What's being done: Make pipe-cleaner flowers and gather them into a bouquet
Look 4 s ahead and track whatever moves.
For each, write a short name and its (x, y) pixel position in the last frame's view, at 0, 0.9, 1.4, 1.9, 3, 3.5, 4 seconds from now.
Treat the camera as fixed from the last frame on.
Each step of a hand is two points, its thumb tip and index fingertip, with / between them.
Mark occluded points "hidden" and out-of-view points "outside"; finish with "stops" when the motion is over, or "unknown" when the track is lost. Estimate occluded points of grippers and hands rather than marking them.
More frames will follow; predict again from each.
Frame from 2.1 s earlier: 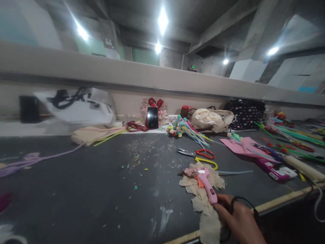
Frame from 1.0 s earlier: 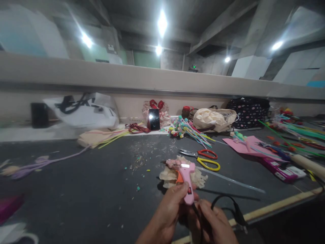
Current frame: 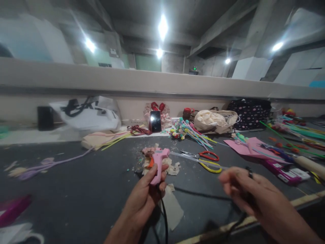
pink hot glue gun: (158, 161) (169, 165) (158, 167) hidden hidden (119, 174) (120, 171)
crumpled beige paper scrap: (171, 183) (182, 169) (182, 185) (189, 199) (243, 175) (259, 177) (246, 168)
left hand: (159, 168)/(168, 167) (167, 168)/(174, 174) (154, 180)/(162, 177) unknown
right hand: (230, 174)/(219, 181) (179, 184)/(183, 162) (184, 176)/(178, 172) (190, 183)/(187, 188) (237, 166)/(232, 163) (228, 154)/(227, 155) (212, 167)/(205, 158)

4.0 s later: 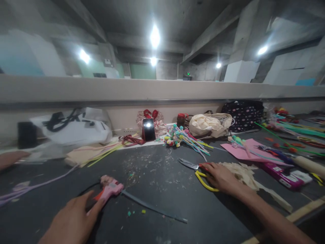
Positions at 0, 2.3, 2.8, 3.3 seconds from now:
pink hot glue gun: (109, 190) (100, 196) stops
crumpled beige paper scrap: (246, 176) hidden (220, 170) (220, 170)
red and yellow scissors: (200, 170) (193, 199) stops

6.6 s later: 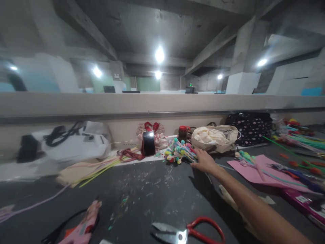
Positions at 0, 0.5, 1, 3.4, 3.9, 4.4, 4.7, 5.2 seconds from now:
bunch of colorful pipe-cleaner flowers: (181, 152) (180, 151) (179, 151) hidden hidden (108, 169) (125, 157) (163, 166)
right hand: (192, 164)/(193, 151) (189, 157)/(191, 152) (190, 159)/(189, 155) (164, 149)/(163, 151) (163, 156)/(164, 155) (162, 156)/(162, 156) (158, 162)/(155, 165) (169, 165)/(170, 170)

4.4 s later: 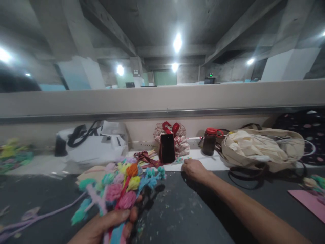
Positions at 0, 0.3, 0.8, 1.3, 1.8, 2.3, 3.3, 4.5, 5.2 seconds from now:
bunch of colorful pipe-cleaner flowers: (121, 190) (141, 181) (194, 198) (158, 199) (138, 201) (134, 201) (127, 221) (115, 233) (119, 233)
left hand: (131, 211)/(134, 191) (154, 212)/(157, 201) (219, 230)/(218, 223) (182, 234)/(179, 218) (148, 235)/(149, 236) (131, 243)/(142, 214) outside/(146, 232) outside/(135, 243) (133, 243)/(141, 234)
right hand: (185, 168)/(185, 167) (183, 184)/(179, 186) (201, 196)/(203, 202) (169, 201)/(167, 208) (144, 239)/(140, 243) (124, 223)/(125, 221) (137, 239)/(140, 219) unknown

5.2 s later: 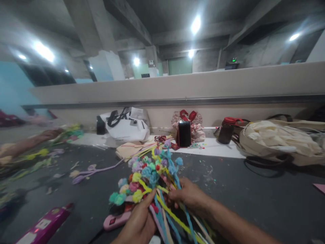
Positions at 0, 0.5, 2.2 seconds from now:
bunch of colorful pipe-cleaner flowers: (152, 182) (154, 184) (163, 173)
left hand: (162, 191)/(166, 188) (164, 191)/(167, 188) (156, 163)/(154, 160)
right hand: (170, 198)/(166, 193) (162, 204)/(160, 198) (188, 171)/(185, 173)

